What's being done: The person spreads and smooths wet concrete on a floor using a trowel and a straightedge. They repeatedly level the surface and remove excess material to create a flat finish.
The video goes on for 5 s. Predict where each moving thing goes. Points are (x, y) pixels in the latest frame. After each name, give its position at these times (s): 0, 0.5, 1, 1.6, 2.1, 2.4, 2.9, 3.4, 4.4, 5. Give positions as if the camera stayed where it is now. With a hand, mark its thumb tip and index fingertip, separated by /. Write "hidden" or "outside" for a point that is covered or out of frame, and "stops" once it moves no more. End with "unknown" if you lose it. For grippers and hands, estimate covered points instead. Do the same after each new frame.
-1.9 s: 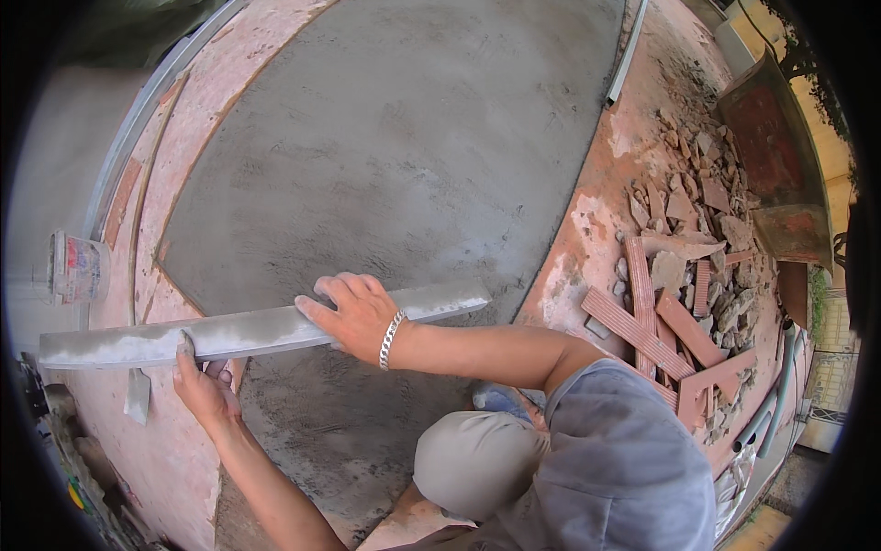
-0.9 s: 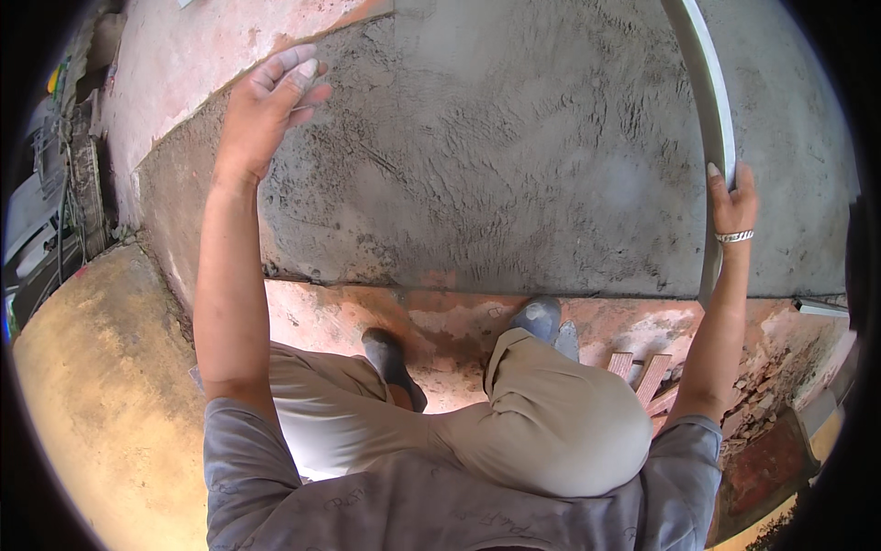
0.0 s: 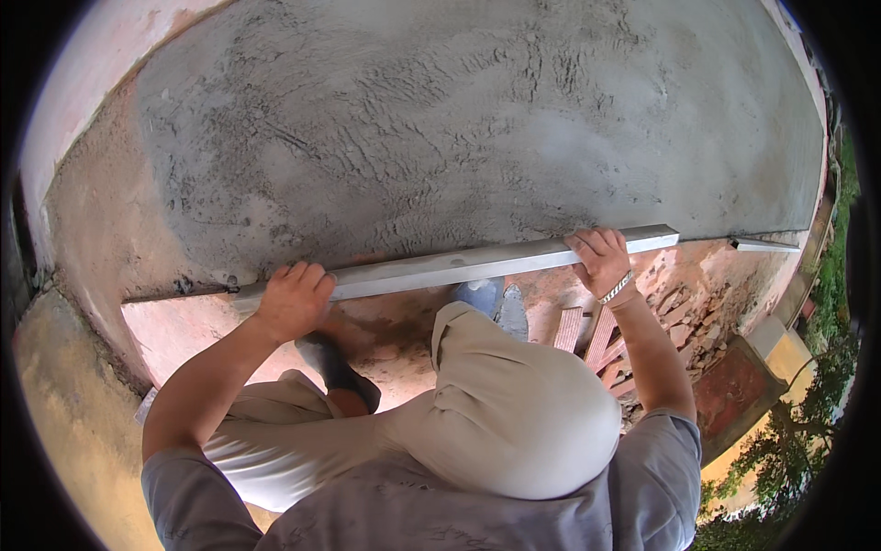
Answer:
long aluminum straightedge: (461, 264) (450, 263) (484, 259) (491, 258) (493, 257) (515, 244) (533, 232) (541, 213) (561, 36) (663, 151)
left hand: (321, 301)/(326, 279) (320, 298)/(324, 275) (339, 291)/(343, 276) (354, 295)/(358, 273) (338, 285)/(347, 261) (363, 282)/(372, 257) (375, 274)/(382, 253) (378, 270)/(386, 244) (416, 199)/(409, 158) (254, 13)/outside
right hand: (579, 265)/(571, 241) (564, 265)/(558, 242) (577, 262)/(573, 243) (590, 262)/(588, 243) (558, 244)/(554, 255) (580, 226)/(574, 238) (565, 213)/(566, 235) (570, 194)/(574, 213) (523, 42)/(557, 60) (670, 144)/(673, 156)

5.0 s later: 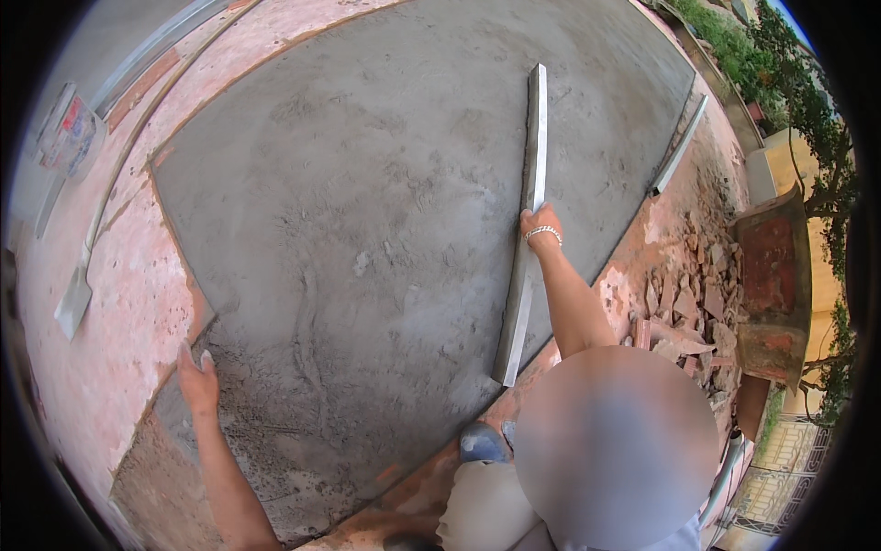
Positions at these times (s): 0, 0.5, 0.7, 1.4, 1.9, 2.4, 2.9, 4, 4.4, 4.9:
long aluminum straightedge: (530, 220) (498, 212) (486, 209) (371, 263) (483, 170) (450, 167) (373, 189) (373, 141) (331, 173) (348, 220)
left hand: (207, 357)/(188, 341) (200, 365)/(186, 343) (202, 368)/(188, 344) (206, 370)/(190, 344) (207, 372)/(190, 345) (209, 373)/(191, 347) (210, 372)/(191, 347) (217, 374)/(196, 347) stops
right hand: (528, 211)/(541, 213) (491, 212)/(509, 209) (476, 216)/(494, 209) (377, 276)/(385, 258) (478, 175)/(493, 169) (444, 174)/(460, 167) (376, 204)/(389, 189) (366, 149)/(377, 136) (330, 182)/(335, 167) (353, 234)/(356, 216)

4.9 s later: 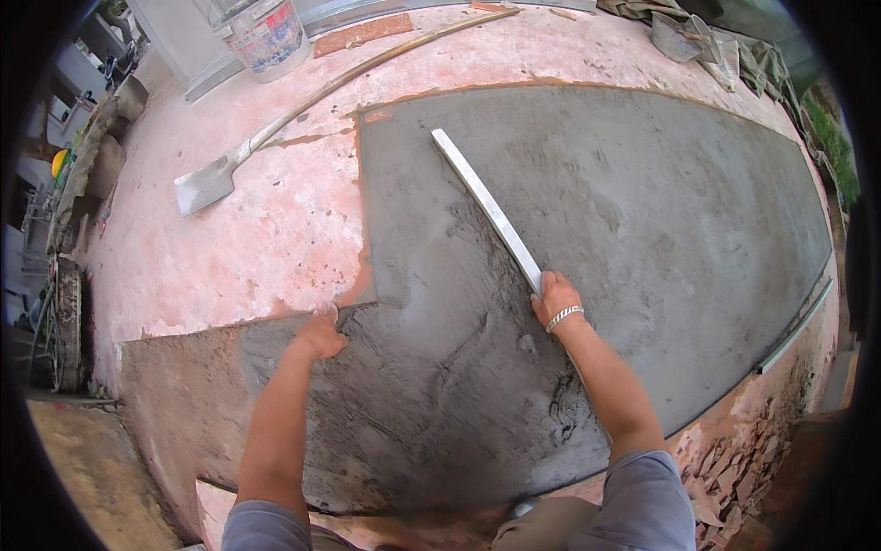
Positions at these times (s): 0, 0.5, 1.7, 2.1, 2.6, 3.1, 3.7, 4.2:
long aluminum straightedge: (538, 284) (558, 236) (486, 197) (503, 240) (498, 199) (482, 195) (509, 257) (485, 184)
right hand: (537, 299)/(547, 284) (552, 245)/(563, 234) (477, 203)/(485, 188) (497, 250)/(505, 234) (488, 204)/(496, 190) (473, 203)/(481, 186) (506, 268)/(513, 250) (475, 187)/(480, 174)

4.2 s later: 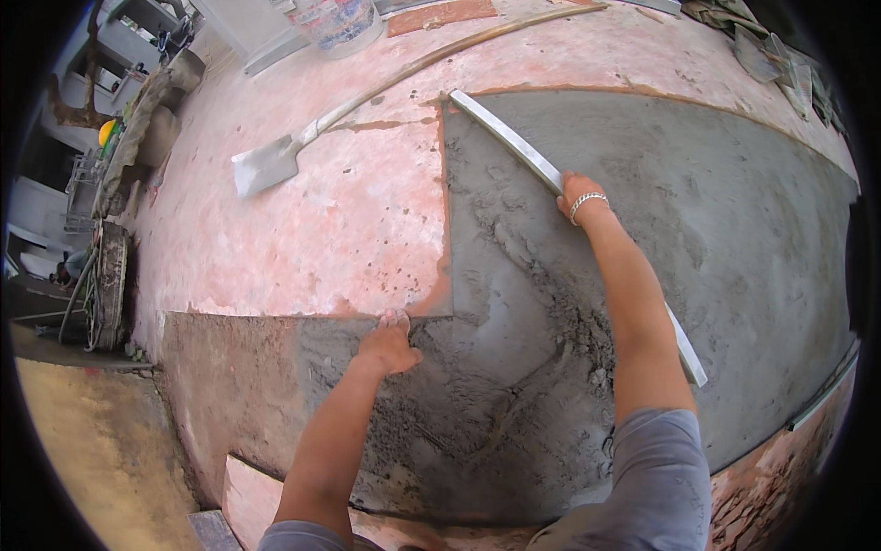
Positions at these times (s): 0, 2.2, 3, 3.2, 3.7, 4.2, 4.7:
long aluminum straightedge: (575, 197) (581, 214) (604, 319) (606, 345) (631, 349) (611, 304) (614, 268)
right hand: (565, 199)/(570, 185) (569, 222)/(572, 203) (601, 331)/(600, 310) (604, 357)/(603, 337) (629, 360)/(626, 342) (611, 311)/(607, 292) (609, 278)/(606, 260)

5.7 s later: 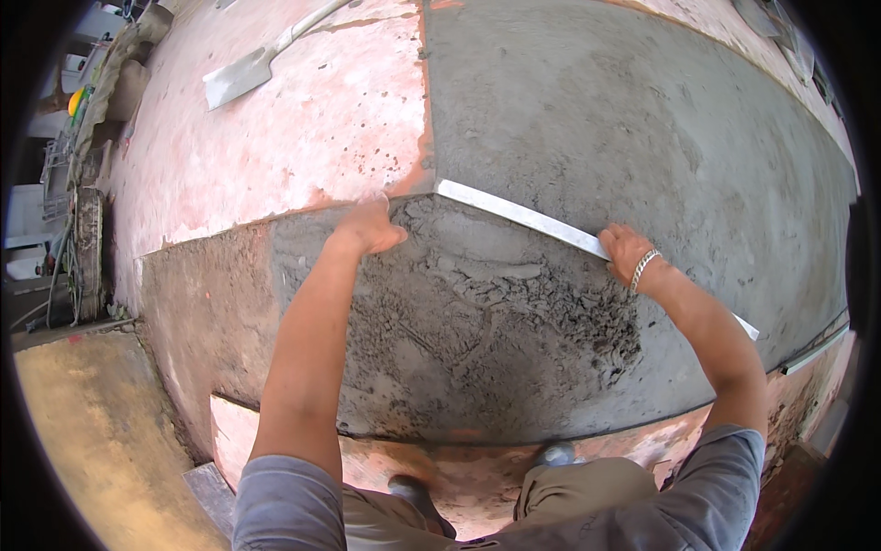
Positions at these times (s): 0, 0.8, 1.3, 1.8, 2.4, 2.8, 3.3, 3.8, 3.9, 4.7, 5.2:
long aluminum straightedge: (613, 252) (613, 210) (608, 276) (636, 264) (628, 250) (628, 250) (628, 250) (632, 254) (634, 256) (694, 198) (583, 128)
right hand: (615, 265)/(608, 246) (614, 218)/(603, 199) (607, 281)/(598, 265) (635, 273)/(633, 257) (600, 279)/(596, 260) (605, 277)/(606, 259) (578, 218)/(594, 183) (658, 294)/(676, 268) (668, 303)/(682, 284) (686, 201)/(702, 204) (576, 137)/(590, 126)

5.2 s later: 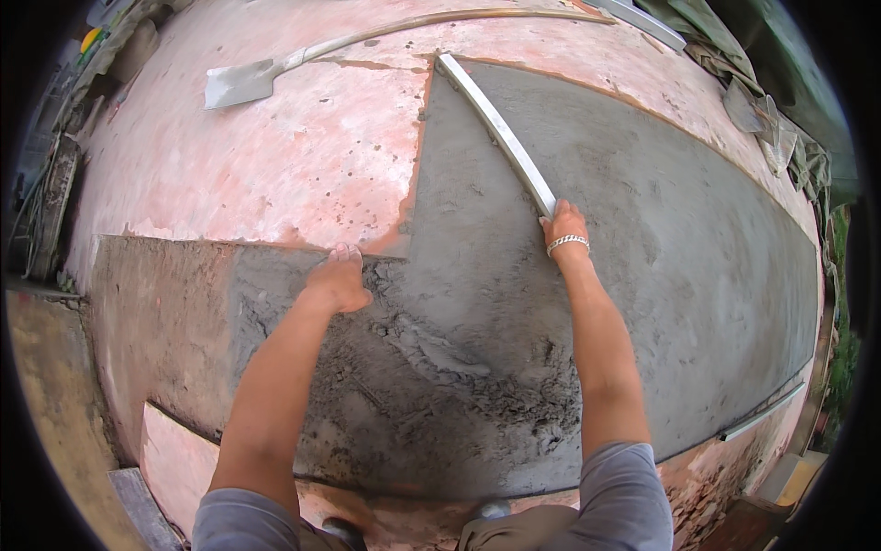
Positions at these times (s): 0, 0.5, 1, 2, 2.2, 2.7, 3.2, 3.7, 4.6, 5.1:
long aluminum straightedge: (555, 215) (567, 235) (546, 211) (560, 309) (565, 315) (560, 320) (549, 336) (550, 351) (496, 434) (559, 355)
left hand: (363, 294)/(351, 247) (367, 293)/(353, 248) (365, 294)/(352, 246) (363, 290)/(347, 246) (370, 280)/(359, 243) (511, 277)/(514, 270) (515, 312)/(515, 307) (514, 333)/(515, 326) (395, 392)/(409, 379) (470, 330)/(481, 312)
right hand: (546, 222)/(561, 213) (558, 246)/(572, 230) (538, 218)/(547, 198) (558, 321)/(560, 300) (559, 329)/(569, 301) (609, 381)/(617, 362) (610, 399)/(618, 377) (616, 407)/(620, 389) (543, 451)/(542, 440) (615, 376)/(612, 363)

